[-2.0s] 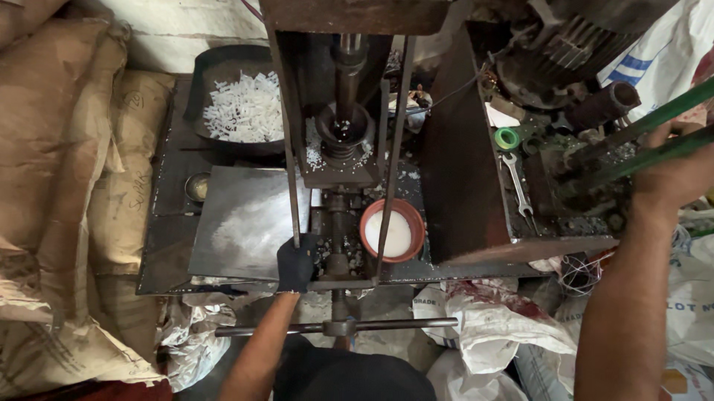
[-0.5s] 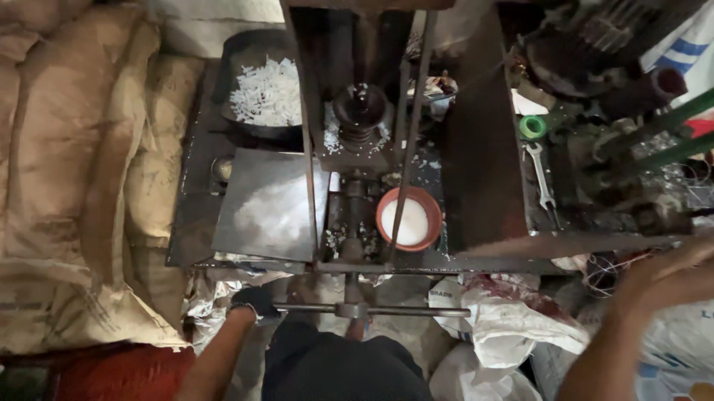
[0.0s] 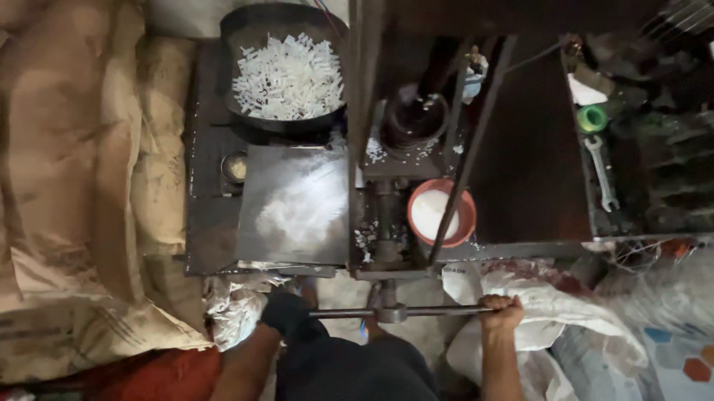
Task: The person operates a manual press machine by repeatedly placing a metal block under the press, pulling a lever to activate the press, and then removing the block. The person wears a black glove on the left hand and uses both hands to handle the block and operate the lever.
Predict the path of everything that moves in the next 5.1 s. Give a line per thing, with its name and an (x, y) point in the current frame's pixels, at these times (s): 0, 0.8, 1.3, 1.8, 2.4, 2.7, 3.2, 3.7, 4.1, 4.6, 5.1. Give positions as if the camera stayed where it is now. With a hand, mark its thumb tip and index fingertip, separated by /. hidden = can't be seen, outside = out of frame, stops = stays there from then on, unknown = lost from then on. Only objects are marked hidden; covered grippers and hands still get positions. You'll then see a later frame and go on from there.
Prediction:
steel T-bar screw handle: (390, 313) (402, 302) (389, 301) (397, 305) stops
metal mold block: hidden hidden hidden hidden (321, 177) (303, 206) (300, 205) (289, 199) (294, 207) stops
left hand: (307, 315)/(301, 305) (284, 307)/(277, 305) (275, 284)/(277, 284) (357, 196)/(354, 180) (328, 187)/(313, 167) (302, 223)/(283, 198) (298, 221)/(281, 197) (300, 213)/(275, 194) (303, 221)/(279, 199) (280, 232)/(280, 221) (263, 274)/(266, 264)
right hand: (522, 294)/(512, 302) (280, 320)/(280, 310) (290, 292)/(292, 290) (402, 181)/(397, 183) (397, 181)/(395, 183) (395, 184)/(395, 178) (405, 182)/(410, 178) (448, 196)/(452, 199) (326, 237)/(332, 226) (279, 235)/(286, 215) (284, 237)/(320, 205)

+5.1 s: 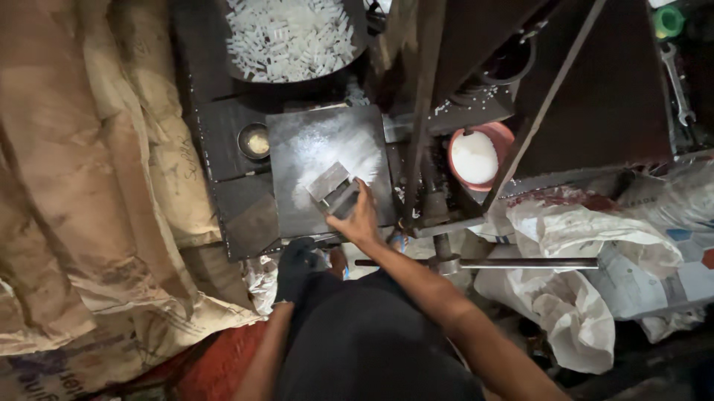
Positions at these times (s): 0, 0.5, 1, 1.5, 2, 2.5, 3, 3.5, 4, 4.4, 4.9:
metal mold block: (332, 187) (339, 184) (339, 184) (336, 182) (345, 194) (378, 181) (385, 187) (335, 191) (337, 184) (327, 178) (319, 192)
white molded plastic piece: hidden hidden hidden hidden hidden hidden hidden hidden hidden (354, 206) (307, 97)
left hand: (311, 255)/(312, 245) (373, 199)/(362, 183) (396, 149)/(389, 141) (340, 197)/(331, 165) (369, 208)/(330, 179) (371, 209)/(364, 163) (373, 206)/(379, 170) (327, 166)/(326, 161) (325, 166)/(321, 160) (300, 164)/(304, 162) (340, 217)/(301, 184)
right hand: (330, 217)/(361, 178) (418, 211)/(419, 204) (454, 198)/(454, 187) (454, 191)/(457, 194) (458, 192)/(463, 207) (456, 196)/(463, 210) (459, 199)/(463, 206) (379, 224)/(378, 219) (349, 194)/(345, 195) (365, 208)/(360, 211) (333, 156)/(321, 129)

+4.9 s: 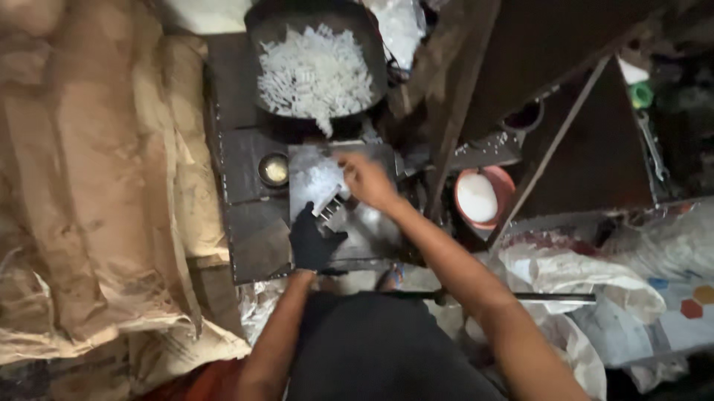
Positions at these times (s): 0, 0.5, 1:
left hand: (345, 236)/(310, 203) (339, 229)/(325, 220) (338, 229)/(325, 222)
right hand: (344, 177)/(335, 152) (341, 202)/(331, 196) (348, 206)/(336, 198)

